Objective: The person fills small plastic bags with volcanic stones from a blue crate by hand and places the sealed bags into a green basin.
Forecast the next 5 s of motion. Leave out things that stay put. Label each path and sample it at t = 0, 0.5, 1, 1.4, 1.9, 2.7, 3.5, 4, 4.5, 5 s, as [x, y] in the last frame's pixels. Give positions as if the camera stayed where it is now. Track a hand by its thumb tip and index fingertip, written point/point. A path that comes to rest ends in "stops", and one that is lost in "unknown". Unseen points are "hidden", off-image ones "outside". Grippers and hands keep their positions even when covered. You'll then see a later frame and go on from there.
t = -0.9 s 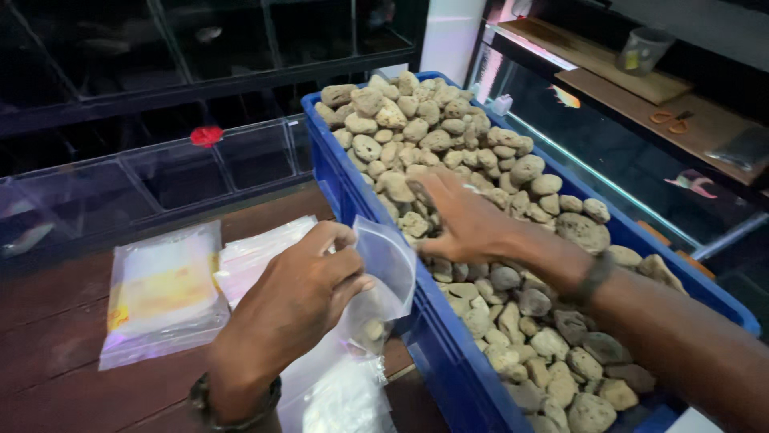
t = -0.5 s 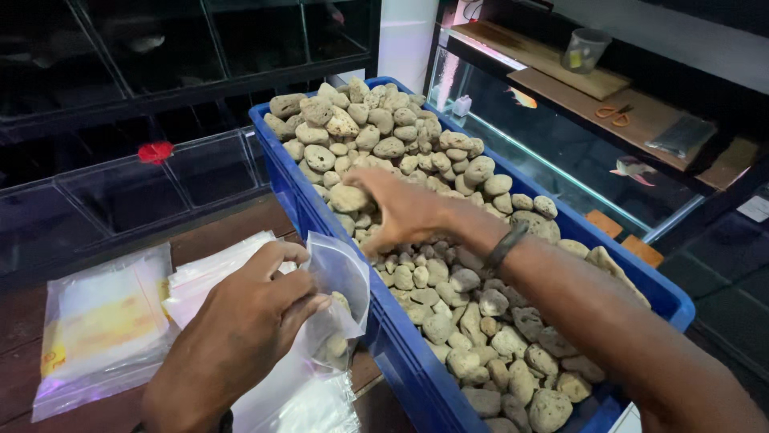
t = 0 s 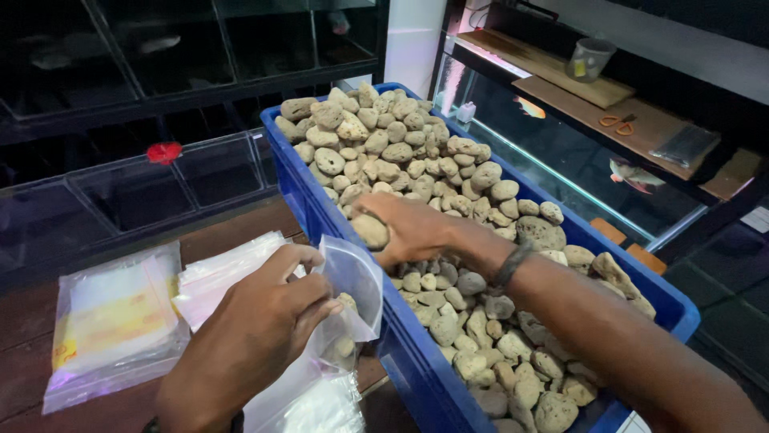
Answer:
open clear plastic bag of stones: [347, 301] [344, 306] [348, 305] [340, 305] [339, 314] [333, 319] [337, 310] stops
handful of beige volcanic stones: [369, 231] [372, 243] [374, 236] [379, 227] [338, 254] [328, 278] [336, 295] stops
left hand: [334, 308]/[331, 302] [336, 308]/[322, 308] [337, 310]/[322, 310] [336, 309]/[310, 314] [328, 311]/[315, 304] [324, 312]/[317, 309] [325, 316]/[315, 317] [334, 321]/[327, 317] [333, 321]/[326, 322] [327, 324]/[310, 327]
right hand: [365, 266]/[359, 226] [368, 262]/[345, 231] [373, 259]/[359, 237] [377, 255]/[365, 225] [332, 290]/[307, 259] [327, 301]/[302, 266] [383, 306]/[366, 264] [390, 315]/[359, 273] [389, 314]/[377, 287] [400, 300]/[390, 288]

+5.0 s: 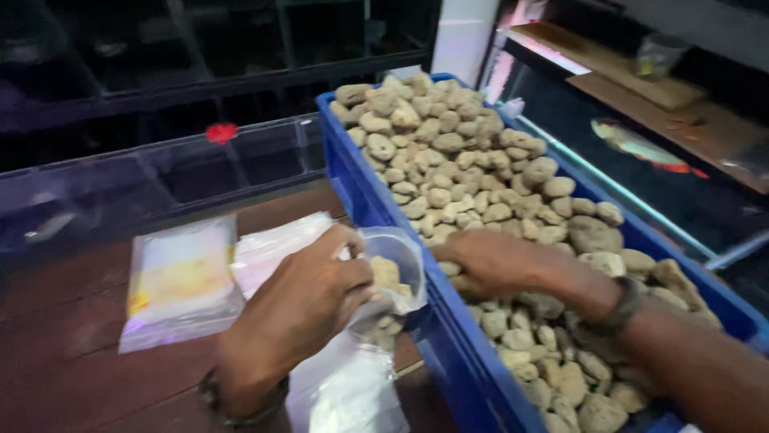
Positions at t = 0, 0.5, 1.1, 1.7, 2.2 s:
open clear plastic bag of stones: [389, 286] [385, 286] [379, 292] [370, 293] [354, 294]
handful of beige volcanic stones: [451, 271] [429, 218] [385, 259] [377, 270] [353, 277]
left hand: [375, 298]/[359, 298] [373, 295]/[354, 298] [369, 289]/[347, 296] [336, 255]/[367, 246] [294, 276]/[299, 279]
right hand: [443, 285]/[433, 273] [420, 251]/[396, 242] [352, 232]/[364, 246] [403, 305]/[406, 302] [413, 275]/[412, 271]

